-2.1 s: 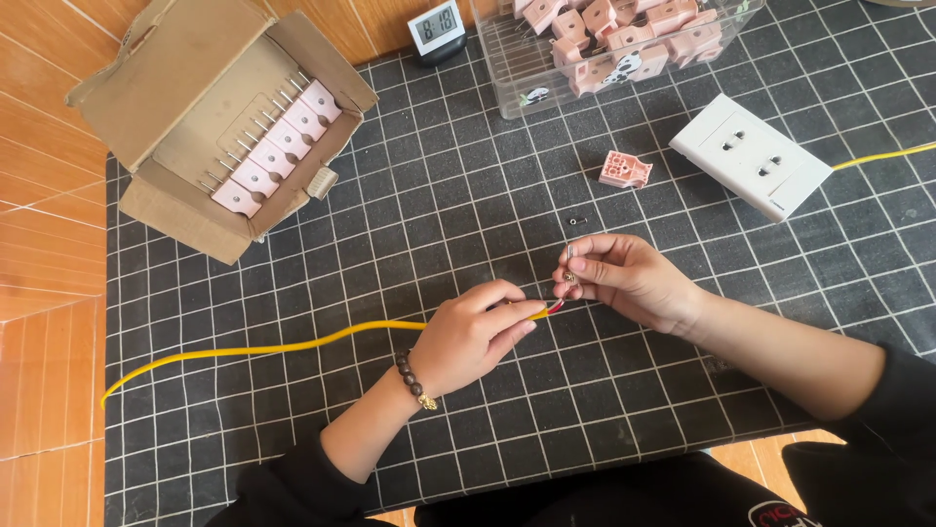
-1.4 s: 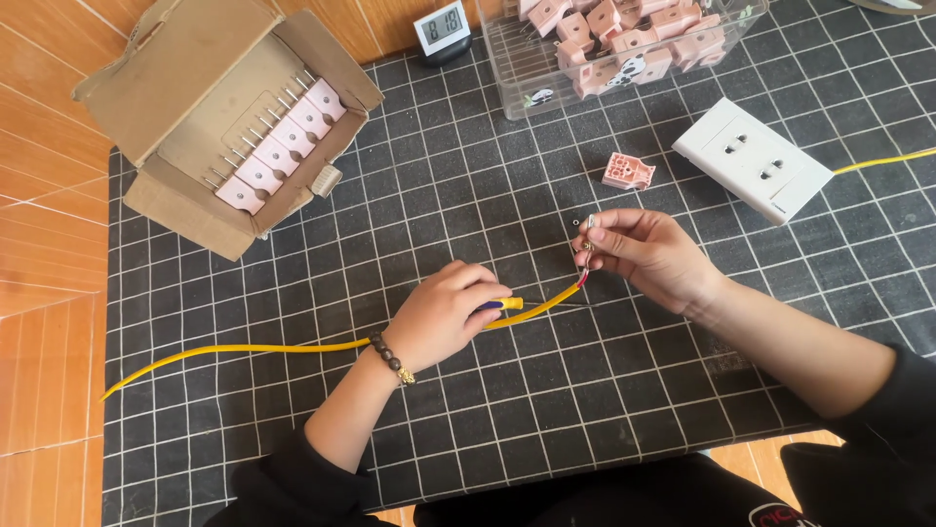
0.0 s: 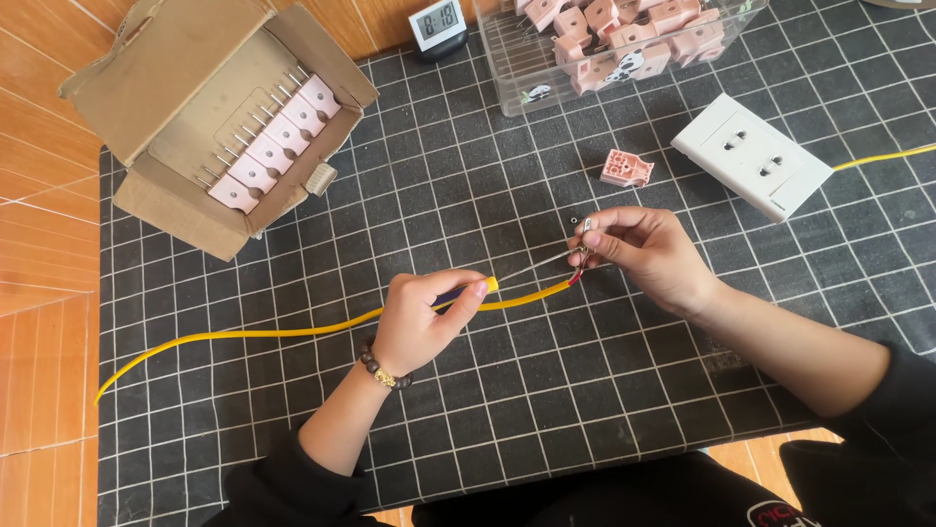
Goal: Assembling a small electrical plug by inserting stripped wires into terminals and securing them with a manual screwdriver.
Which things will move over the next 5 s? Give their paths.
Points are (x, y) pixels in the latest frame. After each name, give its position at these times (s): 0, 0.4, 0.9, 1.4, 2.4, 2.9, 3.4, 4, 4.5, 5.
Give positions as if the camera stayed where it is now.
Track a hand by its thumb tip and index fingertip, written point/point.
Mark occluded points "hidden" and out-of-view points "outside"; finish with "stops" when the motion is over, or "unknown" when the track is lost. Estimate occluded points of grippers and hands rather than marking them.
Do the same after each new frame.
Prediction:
yellow and blue screwdriver: (491, 284) (493, 285) (493, 278) (496, 276) (494, 281) (492, 271) (508, 318) stops
metal plug prong: (586, 234) (586, 238) (581, 239) (583, 237) (581, 239) (585, 233) (584, 224) (567, 213) (568, 215) (571, 220)
left hand: (481, 280)/(490, 284) (483, 286)/(490, 292) (485, 286)/(496, 272) (488, 289)/(505, 285) (486, 287)/(493, 271) (484, 276)/(496, 259) (505, 318)/(515, 299) (505, 316)/(514, 294) (508, 320)/(515, 299) (504, 324)/(515, 303)
right hand: (584, 237)/(577, 231) (580, 243)/(575, 236) (577, 243)/(571, 236) (576, 242)/(571, 237) (574, 244)/(569, 237) (585, 233)/(578, 229) (600, 215)/(585, 212) (581, 264)/(584, 249) (588, 244)/(581, 231) (589, 230)/(585, 224)

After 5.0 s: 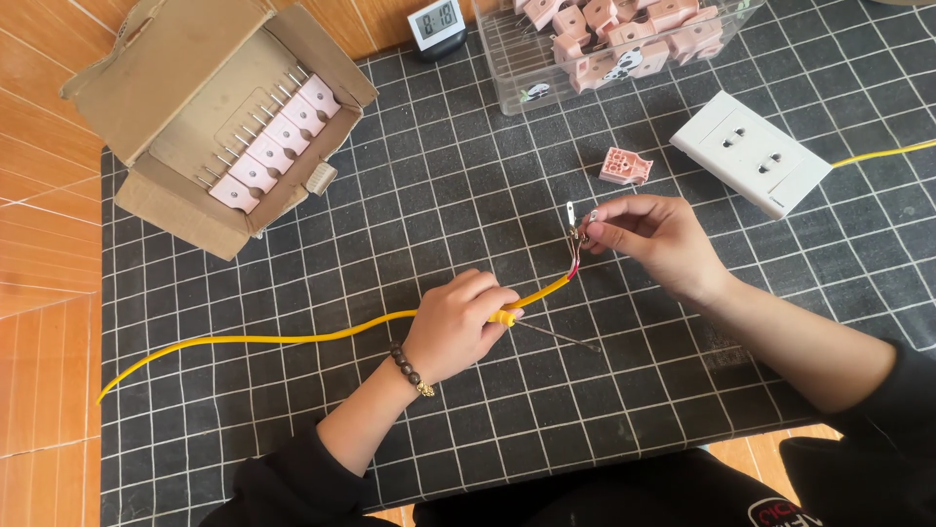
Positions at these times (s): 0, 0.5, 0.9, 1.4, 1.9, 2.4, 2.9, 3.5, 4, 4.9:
yellow and blue screwdriver: (507, 319) (510, 322) (507, 316) (504, 313) (504, 311) (507, 312) (497, 271) (491, 282) stops
left hand: (505, 322)/(515, 302) (508, 322)/(516, 305) (507, 320)/(514, 300) (504, 316)/(511, 295) (502, 315)/(509, 294) (505, 313)/(513, 282) (492, 287)/(485, 275) (472, 275)/(477, 282) (473, 274)/(478, 277) (480, 273)/(484, 274)
right hand: (588, 228)/(584, 222) (590, 232)/(589, 228) (586, 233)/(583, 227) (588, 240)/(585, 234) (585, 242)/(576, 235) (589, 237)/(582, 232) (594, 228)/(583, 222) (589, 240)/(581, 233) (585, 247)/(577, 240) (585, 248)/(577, 240)

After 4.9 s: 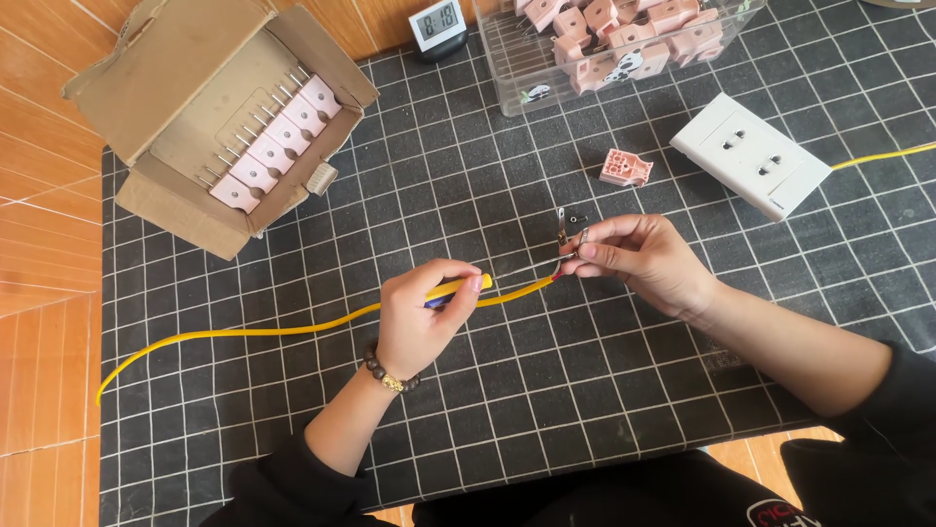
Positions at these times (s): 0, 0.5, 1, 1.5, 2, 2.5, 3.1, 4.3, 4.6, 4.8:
yellow cable with stripped wire ends: (335, 322) (334, 320) (334, 321) (333, 321) (333, 323) (332, 323) (337, 332) (331, 335) stops
yellow and blue screwdriver: (486, 281) (488, 275) (488, 273) (489, 278) (493, 282) (485, 267) (455, 253) stops
pink plug housing base half: (623, 165) (623, 165) (623, 165) (623, 165) (623, 165) (623, 165) (623, 165) (619, 196) (618, 203) (596, 221)
metal plug prong: (562, 222) (561, 225) (561, 223) (563, 224) (564, 224) (565, 222) (563, 231) (545, 224) (545, 222) (538, 217)
metal plug prong: (581, 242) (579, 244) (577, 244) (578, 243) (578, 242) (580, 240) (582, 250) (556, 226) (555, 223) (549, 218)
left hand: (477, 275)/(482, 275) (485, 276)/(491, 268) (482, 278)/(491, 264) (477, 280)/(484, 268) (484, 288)/(496, 274) (475, 278)/(495, 276) (514, 303)/(515, 293) (517, 310)/(524, 293) stops
right hand: (583, 250)/(575, 242) (578, 249)/(571, 243) (577, 250)/(570, 243) (578, 248)/(571, 242) (578, 250)/(571, 245) (581, 245)/(574, 242) (581, 255)/(574, 255) (629, 215)/(611, 199) (625, 218)/(618, 200) (602, 232)/(597, 210)

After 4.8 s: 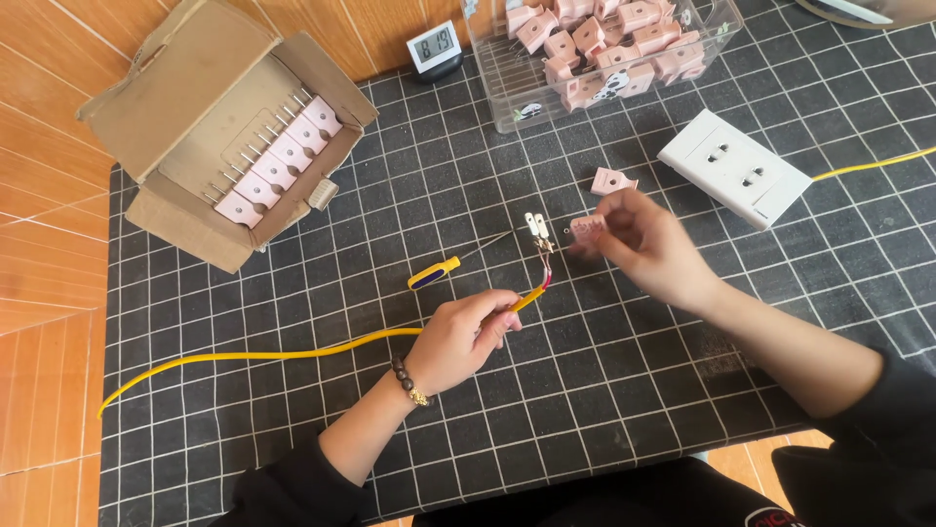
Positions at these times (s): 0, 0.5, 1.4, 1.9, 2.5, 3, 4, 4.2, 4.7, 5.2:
yellow cable with stripped wire ends: (331, 350) (338, 355) (341, 356) (341, 356) (340, 359) (339, 364) (338, 366) (340, 365) (340, 371) (342, 357)
pink plug housing base half: (588, 230) (579, 257) (572, 258) (573, 259) (568, 264) (558, 289) (557, 296) (560, 296) (561, 296) (574, 270)
metal plug prong: (532, 227) (566, 245) (563, 242) (564, 242) (558, 247) (538, 275) hidden hidden hidden (568, 244)
metal plug prong: (543, 228) (581, 255) (577, 243) (578, 243) (576, 249) hidden hidden hidden hidden (583, 244)
left hand: (511, 318)/(522, 303) (516, 324)/(542, 301) (511, 321)/(541, 295) (512, 322)/(541, 299) (513, 329)/(543, 305) (525, 317)/(546, 289) (524, 327)/(555, 300) (530, 323)/(550, 287) (536, 328)/(553, 285) (525, 330)/(554, 311)
right hand: (594, 241)/(588, 220) (570, 268)/(555, 248) (556, 271)/(542, 248) (556, 267)/(543, 250) (561, 261)/(539, 252) (549, 281)/(530, 281) (544, 307)/(529, 299) (541, 306)/(523, 300) (543, 300)/(528, 298) (568, 254)/(544, 265)

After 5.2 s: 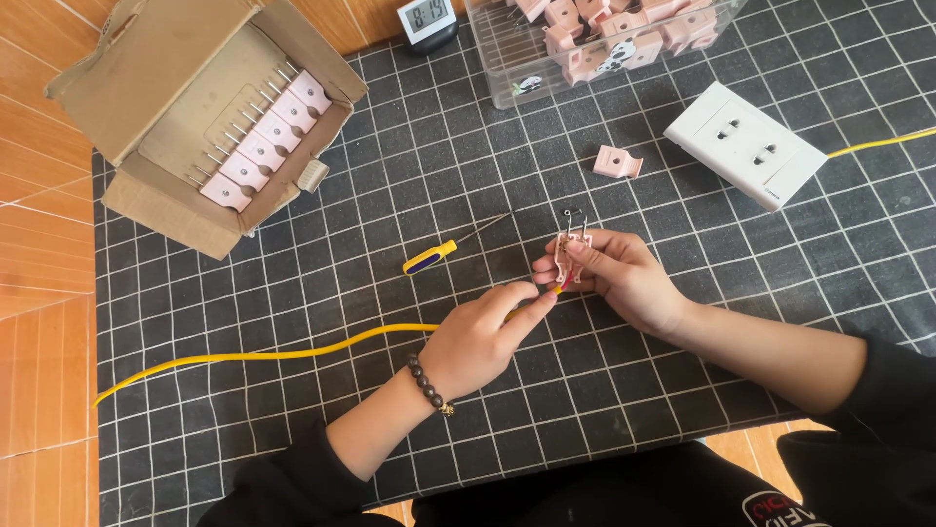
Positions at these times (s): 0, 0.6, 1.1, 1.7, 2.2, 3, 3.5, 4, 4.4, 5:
yellow cable with stripped wire ends: (333, 347) (336, 352) (271, 372) (312, 370) (332, 357) (324, 347) stops
pink plug housing base half: (573, 256) (582, 258) (581, 275) (575, 268) (568, 264) (559, 275) (550, 291) (529, 275) stops
pink plug housing cover half: (617, 162) (617, 162) (627, 163) (484, 258) (514, 253) (549, 273) (547, 285) (524, 269) stops
metal plug prong: (567, 228) (575, 230) (572, 248) (566, 243) (560, 239) (546, 242) (525, 243) (505, 243) (509, 245) (512, 247)
metal plug prong: (584, 228) (592, 230) (590, 246) (584, 241) (577, 238) (560, 241) (539, 240) (518, 239) stops
left hand: (522, 317)/(552, 299) (520, 270)/(528, 259) (601, 181)/(630, 156) (479, 281)/(494, 264) (514, 277)/(514, 249) (546, 297)/(558, 268) (548, 297)/(548, 266) (526, 258)/(528, 253) (528, 263)/(531, 254) (532, 265)/(533, 254)
right hand: (568, 240)/(543, 250) (575, 247)/(554, 252) (573, 268)/(552, 271) (567, 258)/(547, 265) (560, 256)/(541, 263) (563, 290)/(534, 261) (537, 312)/(533, 296) (585, 216)/(582, 199) (588, 220)/(585, 207) (568, 224)/(570, 220)

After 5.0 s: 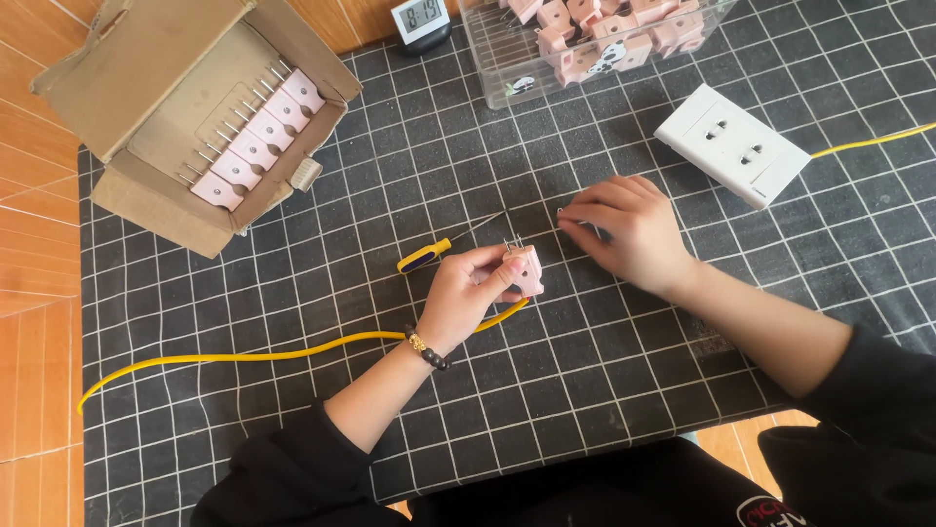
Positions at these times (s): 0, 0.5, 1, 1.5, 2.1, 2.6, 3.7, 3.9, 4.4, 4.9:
yellow cable with stripped wire ends: (314, 350) (311, 350) (313, 345) (315, 347) (316, 351) (321, 350) (325, 324) stops
yellow and blue screwdriver: (443, 244) (443, 244) (443, 244) (443, 244) (443, 244) (443, 244) (446, 205) (481, 228) (495, 255) (504, 260)
pink plug housing base half: (526, 274) (524, 265) (532, 262) (528, 268) (532, 274) (543, 285) (578, 191) (574, 194) (571, 199) (567, 203)
pink plug housing cover half: (522, 271) (521, 265) (529, 259) (531, 272) (535, 278) (546, 288) (579, 198) (576, 202) (571, 207) (564, 211)
metal plug prong: (507, 244) (509, 244) (510, 243) (512, 242) (521, 251) (529, 259) (569, 167) (564, 171) (561, 178) (554, 183)
metal plug prong: (519, 240) (521, 240) (522, 239) (523, 239) (535, 249) (545, 258) (584, 166) (579, 169) (577, 176) (568, 182)
small dark screw: (562, 218) hidden hidden hidden hidden hidden (579, 200) (574, 205) (571, 211) (563, 215)
left hand: (528, 262)/(528, 251) (528, 267)/(528, 247) (527, 267)/(528, 245) (527, 266)/(530, 246) (532, 270)/(536, 252) (537, 286)/(544, 265) (428, 211)/(439, 200) (474, 250)/(477, 226) (497, 270)/(491, 253) (509, 272)/(505, 257)
right hand: (563, 222)/(565, 218) (529, 281)/(533, 279) (535, 282)/(537, 233) (569, 222)/(566, 199) (575, 211)/(579, 209) (548, 269)/(538, 274) (568, 214)/(575, 200) (564, 219)/(570, 204) (563, 225)/(570, 212) (552, 229)/(562, 215)

